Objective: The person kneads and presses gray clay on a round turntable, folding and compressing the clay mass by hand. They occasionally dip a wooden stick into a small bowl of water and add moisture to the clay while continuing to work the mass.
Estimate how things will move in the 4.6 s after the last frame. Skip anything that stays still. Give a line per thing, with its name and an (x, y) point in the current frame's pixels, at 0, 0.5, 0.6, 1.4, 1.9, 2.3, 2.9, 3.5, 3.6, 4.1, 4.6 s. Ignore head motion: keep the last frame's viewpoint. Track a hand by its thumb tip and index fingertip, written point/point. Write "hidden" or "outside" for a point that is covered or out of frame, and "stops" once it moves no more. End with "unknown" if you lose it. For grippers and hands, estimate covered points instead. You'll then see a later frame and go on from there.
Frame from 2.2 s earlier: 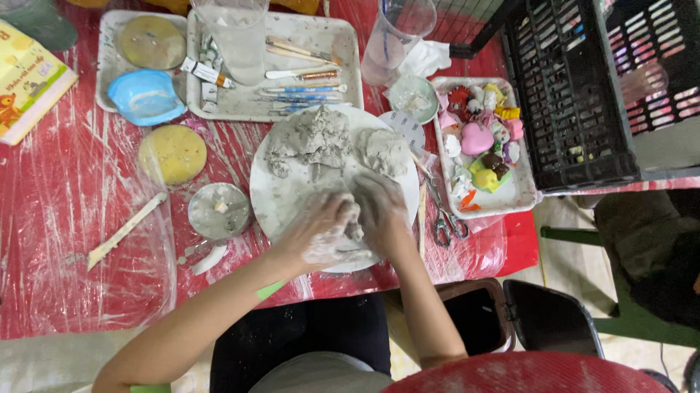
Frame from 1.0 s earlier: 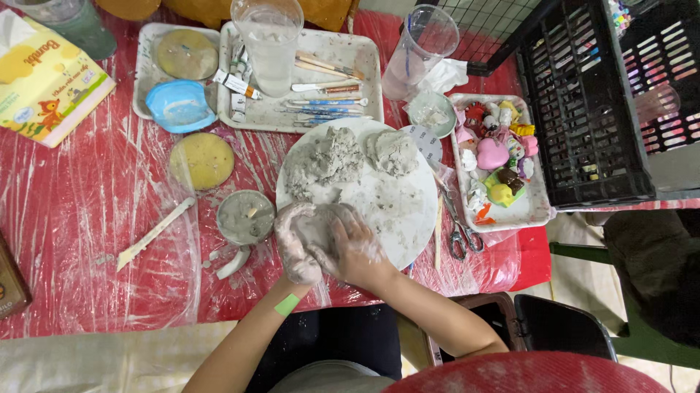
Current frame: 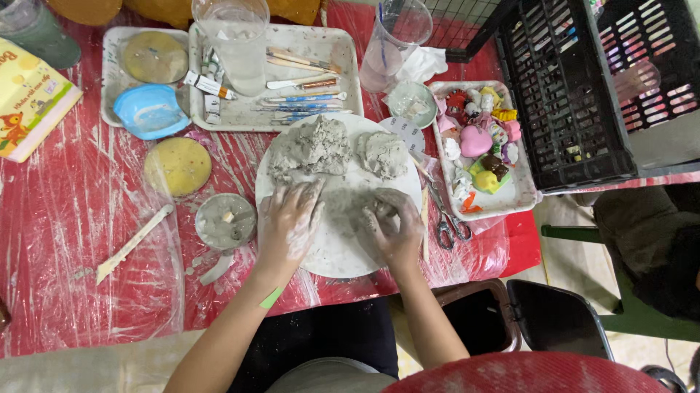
hand-sized piece of soft gray clay: (382, 218) (358, 234) (351, 244) (397, 206) (375, 215) (370, 217) (366, 220) (399, 217) (398, 214) (375, 215) (372, 205)
left hand: (318, 206)/(318, 184) (315, 152)/(307, 134) (341, 148)/(314, 118) (342, 164)/(319, 131) (392, 227)/(395, 196) (384, 219)/(389, 193) (363, 213)/(366, 193) (402, 231)/(405, 197) (405, 227)/(400, 190) (382, 204)/(366, 171) (385, 181)/(365, 165)
right hand: (367, 214)/(384, 194) (336, 244)/(347, 229) (330, 249)/(345, 240) (423, 208)/(401, 192) (448, 213)/(437, 195) (420, 215)/(421, 207) (400, 209)/(399, 201) (440, 214)/(428, 200) (439, 212)/(430, 202) (430, 202)/(426, 194) (430, 198)/(427, 190)

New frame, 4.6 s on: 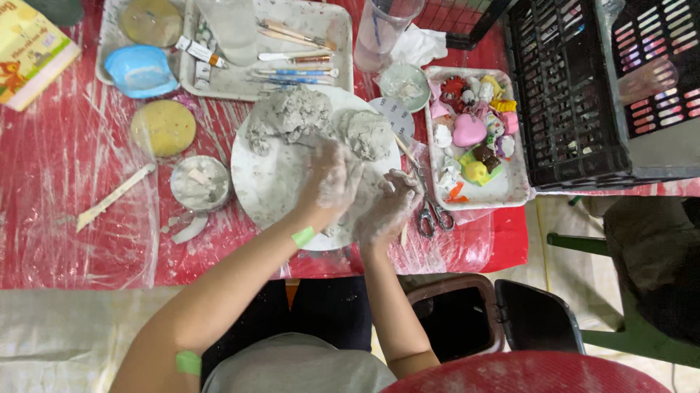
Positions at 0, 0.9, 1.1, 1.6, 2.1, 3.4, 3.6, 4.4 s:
hand-sized piece of soft gray clay: (352, 188) (343, 196) (319, 215) (352, 205) (320, 212) (297, 213) (318, 211) (323, 235)
left hand: (366, 163)/(349, 147) (339, 149)/(345, 141) (295, 183)/(292, 174) (303, 146)/(339, 146) (277, 148)/(353, 144) (218, 142)/(307, 117) (280, 180)/(322, 140) (308, 199)/(349, 186)
right hand: (412, 185)/(410, 176) (351, 194)/(358, 174) (319, 242)/(320, 205) (372, 175)/(348, 196) (356, 173)/(325, 154) (335, 178)/(327, 168) (357, 178)/(324, 188) (323, 210)/(309, 190)

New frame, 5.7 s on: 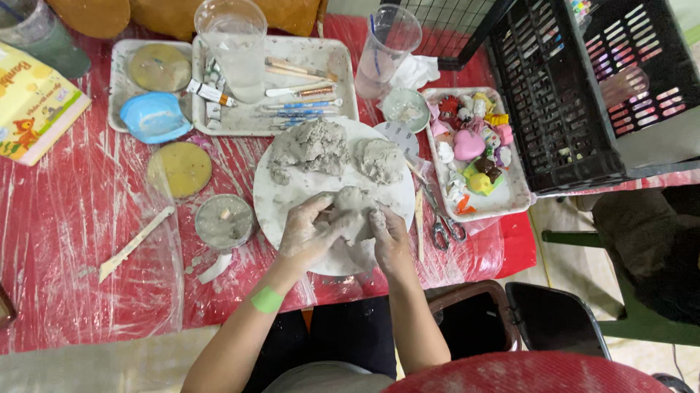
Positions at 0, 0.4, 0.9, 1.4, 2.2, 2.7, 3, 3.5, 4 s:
hand-sized piece of soft gray clay: (352, 214) (347, 221) (344, 224) (346, 218) (343, 219) (380, 246) (363, 241) (361, 247) (335, 233)
left hand: (352, 221)/(345, 206) (343, 222)/(337, 209) (339, 225)/(332, 208) (321, 221)/(325, 213) (340, 235)/(331, 207) (361, 251)/(340, 209) (342, 202)/(347, 167) (346, 227)/(386, 223) (260, 191)/(318, 149)
right hand: (372, 215)/(364, 213) (364, 221)/(361, 202) (359, 220)/(355, 212) (348, 227)/(357, 195) (346, 223)/(350, 208) (411, 203)/(380, 223) (391, 212)/(363, 191) (374, 229)/(349, 200) (363, 230)/(357, 215)

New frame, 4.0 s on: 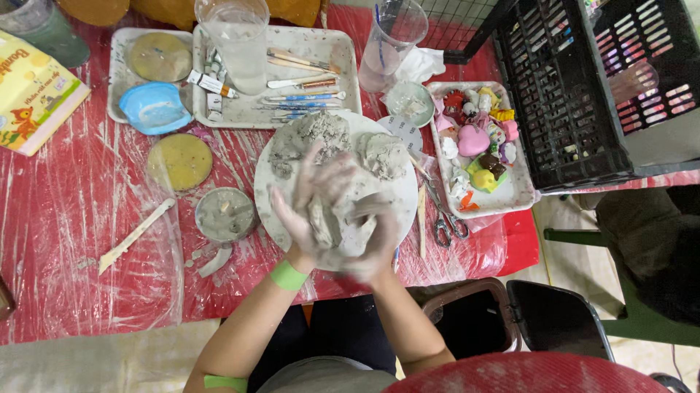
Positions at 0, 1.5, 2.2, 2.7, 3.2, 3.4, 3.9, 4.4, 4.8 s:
hand-sized piece of soft gray clay: (337, 228) (334, 221) (339, 225) (338, 222) (345, 223) (348, 233) (315, 239) (354, 224) (329, 231)
left hand: (261, 185)/(321, 143) (329, 231)/(323, 205) (324, 229)/(325, 208) (321, 210)/(324, 199) (338, 237)/(336, 219) (327, 252)/(330, 228) (269, 230)/(259, 214) (310, 198)/(337, 173) (271, 185)/(322, 160)
right hand: (365, 226)/(359, 211) (336, 227)/(338, 205) (350, 222)/(349, 217) (358, 210)/(346, 193) (359, 231)/(361, 198) (365, 220)/(352, 198) (304, 241)/(306, 229) (382, 204)/(387, 175) (340, 218)/(329, 185)

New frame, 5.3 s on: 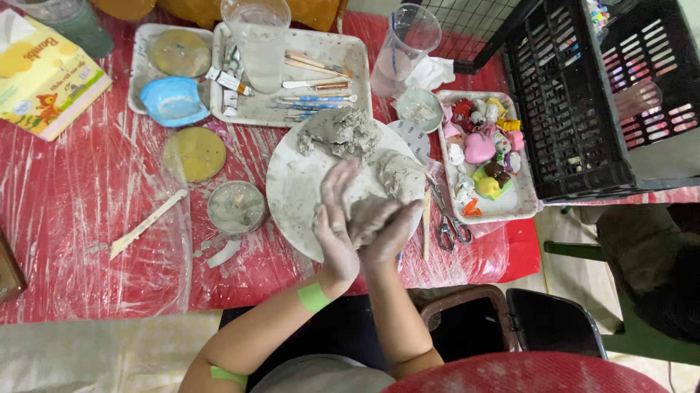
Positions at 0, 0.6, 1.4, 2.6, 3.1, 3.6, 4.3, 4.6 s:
hand-sized piece of soft gray clay: (371, 222) (357, 225) (358, 246) (325, 233) (342, 248) (359, 239) (341, 225) (341, 221)
left hand: (321, 208)/(343, 164) (311, 179)/(361, 167) (343, 204)/(367, 180) (242, 206)/(314, 145) (303, 179)/(365, 181) (335, 220)/(378, 197) (254, 164)/(325, 124) (278, 173)/(319, 130)
right hand: (420, 201)/(377, 228) (401, 252)/(373, 193) (377, 249)/(363, 190) (368, 202)/(346, 207) (372, 221)/(356, 201) (375, 220)/(338, 224) (383, 195)/(359, 187) (354, 183)/(337, 182)

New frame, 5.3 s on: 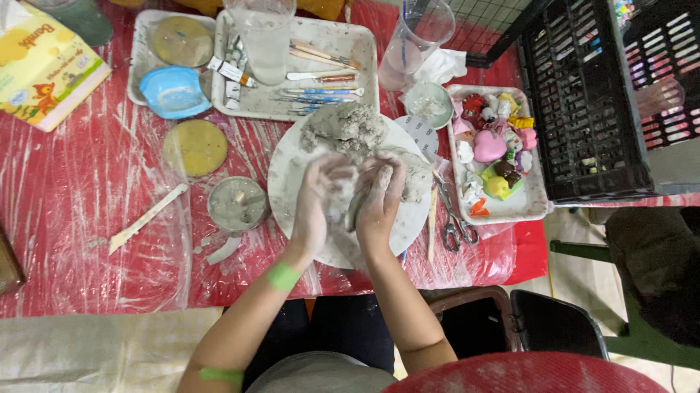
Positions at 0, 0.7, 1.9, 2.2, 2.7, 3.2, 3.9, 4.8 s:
hand-sized piece of soft gray clay: (357, 207) (341, 219) (328, 203) (326, 192) (339, 213) (342, 222) (361, 217) (328, 201)
left hand: (329, 170)/(341, 149) (339, 245)/(331, 190) (297, 241)/(292, 199) (303, 253)/(294, 206) (321, 204)/(328, 180) (326, 251)/(331, 223) (338, 268)/(344, 236) (335, 169)/(326, 154)
right hand: (382, 168)/(374, 158) (355, 222)/(356, 202) (327, 204)/(320, 177) (316, 200)/(313, 175) (384, 180)/(381, 174) (347, 245)/(345, 227) (351, 238)/(346, 196) (394, 219)/(399, 207)

